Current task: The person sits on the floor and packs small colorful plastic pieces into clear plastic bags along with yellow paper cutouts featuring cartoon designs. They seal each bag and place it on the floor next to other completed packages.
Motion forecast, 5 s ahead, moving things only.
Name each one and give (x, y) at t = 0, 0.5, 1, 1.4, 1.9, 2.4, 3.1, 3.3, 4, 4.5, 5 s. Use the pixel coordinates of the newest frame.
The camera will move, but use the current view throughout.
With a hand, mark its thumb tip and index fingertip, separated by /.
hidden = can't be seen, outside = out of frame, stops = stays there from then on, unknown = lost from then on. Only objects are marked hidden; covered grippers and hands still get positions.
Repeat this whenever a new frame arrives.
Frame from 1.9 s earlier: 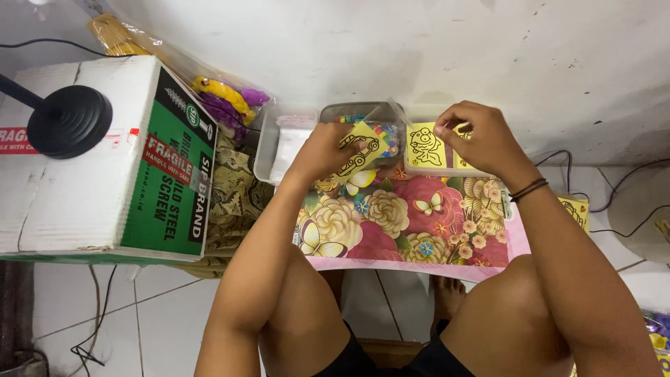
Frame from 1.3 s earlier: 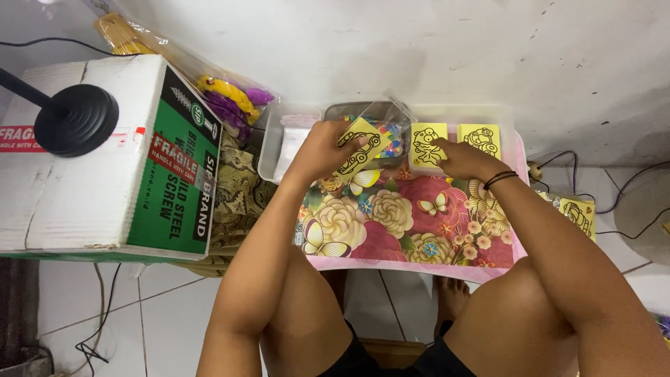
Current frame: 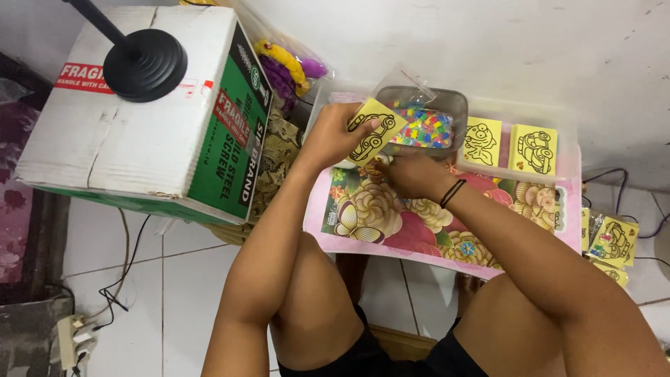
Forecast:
clear plastic bag with yellow car card: (376, 131) (378, 131) (383, 134) (386, 136) (393, 137) (390, 141) (408, 157) (411, 161) (431, 175) (433, 173) (436, 170)
thin wooden stick: hidden hidden hidden hidden hidden (403, 158) (470, 125) (463, 141) hidden hidden hidden
left hand: (376, 127)/(367, 133) (379, 127)/(375, 131) (383, 131)/(379, 135) (388, 133)/(379, 137) (392, 132)/(386, 137) (393, 140)/(382, 138) (409, 162)/(405, 152) (415, 159)/(415, 150) (425, 154)/(434, 160) (425, 149)/(436, 156) (422, 146)/(436, 150)
right hand: (392, 177)/(379, 163) (388, 176)/(377, 169) (393, 176)/(383, 172) (392, 178)/(385, 173) (387, 176)/(388, 176) (414, 164)/(412, 167) (498, 120)/(496, 113) (489, 133)/(486, 125) (475, 172)/(469, 167) (477, 160)/(477, 155) (492, 140)/(475, 148)

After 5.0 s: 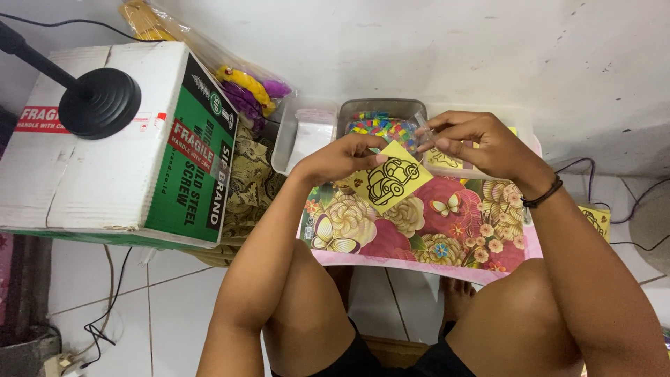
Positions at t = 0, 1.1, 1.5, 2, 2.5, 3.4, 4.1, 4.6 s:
clear plastic bag with yellow car card: (393, 176) (361, 128) (362, 147) (362, 149) (359, 152) (369, 168) (377, 177) (375, 182)
handful of small colorful plastic pieces: hidden hidden hidden hidden hidden (412, 131) (396, 158) (392, 175)
left hand: (379, 154)/(393, 156) (355, 123)/(355, 106) (358, 141)/(361, 127) (359, 143)/(362, 133) (357, 145)/(360, 135) (374, 159)/(375, 149) (381, 160)/(382, 161) (381, 166)/(384, 161)
right hand: (436, 143)/(424, 152) (423, 139)/(414, 124) (399, 171)/(399, 160) (403, 169)/(401, 163) (404, 170)/(393, 146) (425, 135)/(422, 122) (409, 151)/(413, 139) (401, 172)/(394, 147)

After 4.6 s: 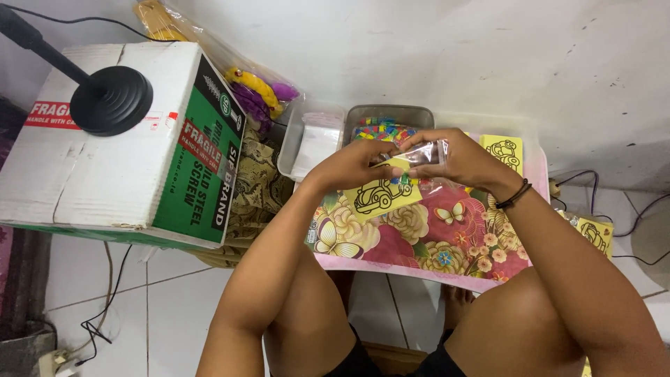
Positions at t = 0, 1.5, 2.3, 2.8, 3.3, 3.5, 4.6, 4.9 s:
clear plastic bag with yellow car card: (385, 186) (406, 157) (400, 129) (425, 146) (416, 163) (415, 157) stops
handful of small colorful plastic pieces: (403, 180) (391, 141) (378, 124) (407, 156) (407, 177) (404, 170) (404, 169) (404, 160)
left hand: (393, 171)/(395, 165) (389, 151)/(392, 140) (376, 128)/(378, 116) (394, 160)/(386, 125) (389, 134)/(384, 95) (382, 130)/(368, 102) (391, 141)/(388, 138) (391, 143)/(391, 142)
right hand: (412, 177)/(405, 152) (417, 144)/(430, 149) (501, 85)/(487, 90) (455, 127)/(486, 68) (441, 137)/(464, 79) (442, 139)/(446, 103) (441, 142)/(439, 130) (442, 140)/(441, 129)

